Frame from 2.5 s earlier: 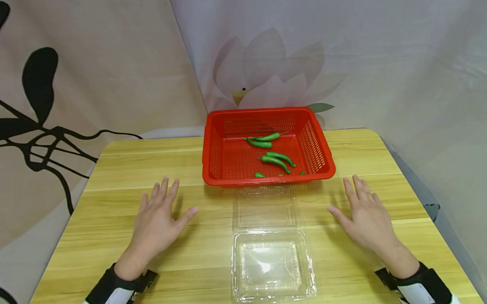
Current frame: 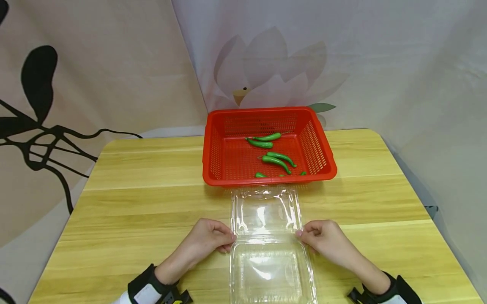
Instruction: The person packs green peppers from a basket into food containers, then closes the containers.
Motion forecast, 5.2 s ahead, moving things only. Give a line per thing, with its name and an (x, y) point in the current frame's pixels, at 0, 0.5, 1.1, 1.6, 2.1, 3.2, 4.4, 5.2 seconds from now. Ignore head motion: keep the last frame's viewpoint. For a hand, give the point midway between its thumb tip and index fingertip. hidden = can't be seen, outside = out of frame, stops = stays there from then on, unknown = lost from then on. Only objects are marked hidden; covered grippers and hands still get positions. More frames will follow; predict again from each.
clear plastic clamshell container: (269, 246) (268, 250) (264, 246) (257, 235) (254, 232) (249, 228) stops
left hand: (233, 238) (232, 245) (232, 242) (226, 233) (224, 231) (220, 228) stops
right hand: (294, 237) (294, 243) (289, 236) (282, 219) (278, 214) (292, 172) (280, 173) (284, 174)

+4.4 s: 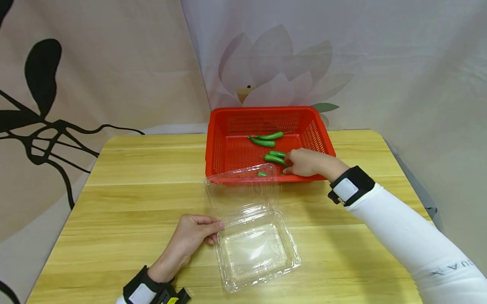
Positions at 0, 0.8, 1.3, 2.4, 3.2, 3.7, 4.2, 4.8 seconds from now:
green pepper: hidden hidden (288, 173) (288, 171) (291, 156) (293, 153) (294, 151) (290, 154)
right hand: (282, 172) (286, 173) (286, 174) (287, 172) (287, 160) (288, 157) (290, 156) (286, 160)

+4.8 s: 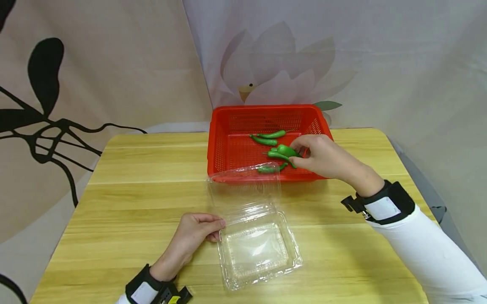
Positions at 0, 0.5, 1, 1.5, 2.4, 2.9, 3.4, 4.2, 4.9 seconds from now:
green pepper: (292, 153) (285, 163) (271, 186) (254, 212) (246, 241) (249, 236) (250, 235) (254, 233) (254, 233)
right hand: (288, 159) (282, 168) (266, 191) (250, 217) (248, 242) (250, 240) (252, 238) (248, 209) (259, 154)

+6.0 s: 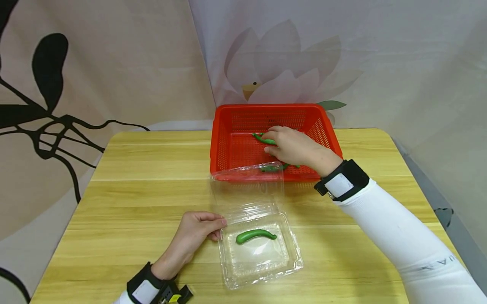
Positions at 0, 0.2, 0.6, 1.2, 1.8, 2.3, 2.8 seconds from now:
green pepper: (274, 169) (274, 169) (274, 169) (274, 169) (271, 168) (272, 158) (274, 137)
right hand: (261, 147) (260, 147) (258, 153) (262, 166) (266, 167) (266, 164) (267, 143)

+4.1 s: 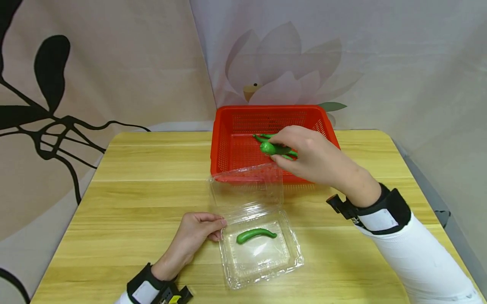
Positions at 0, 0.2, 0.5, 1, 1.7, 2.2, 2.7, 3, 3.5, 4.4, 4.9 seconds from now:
green pepper: (277, 149) (275, 158) (271, 173) (262, 202) (258, 220) (256, 236) (255, 247) (256, 247) (257, 247) (261, 244) (261, 244)
right hand: (269, 156) (267, 165) (263, 180) (254, 207) (251, 224) (249, 240) (252, 248) (250, 249) (251, 248) (249, 230) (251, 188)

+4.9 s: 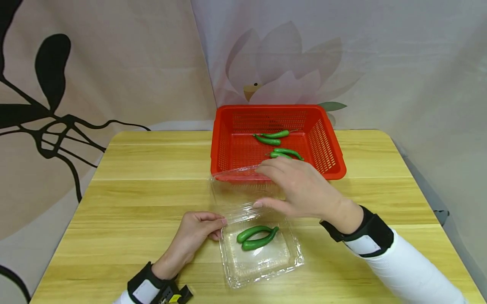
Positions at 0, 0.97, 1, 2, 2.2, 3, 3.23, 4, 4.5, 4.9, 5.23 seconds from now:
right hand: (251, 188) (259, 145) (260, 144) (268, 144) (272, 149) (284, 159) (285, 160) (282, 159) (280, 160) (282, 158) (282, 150)

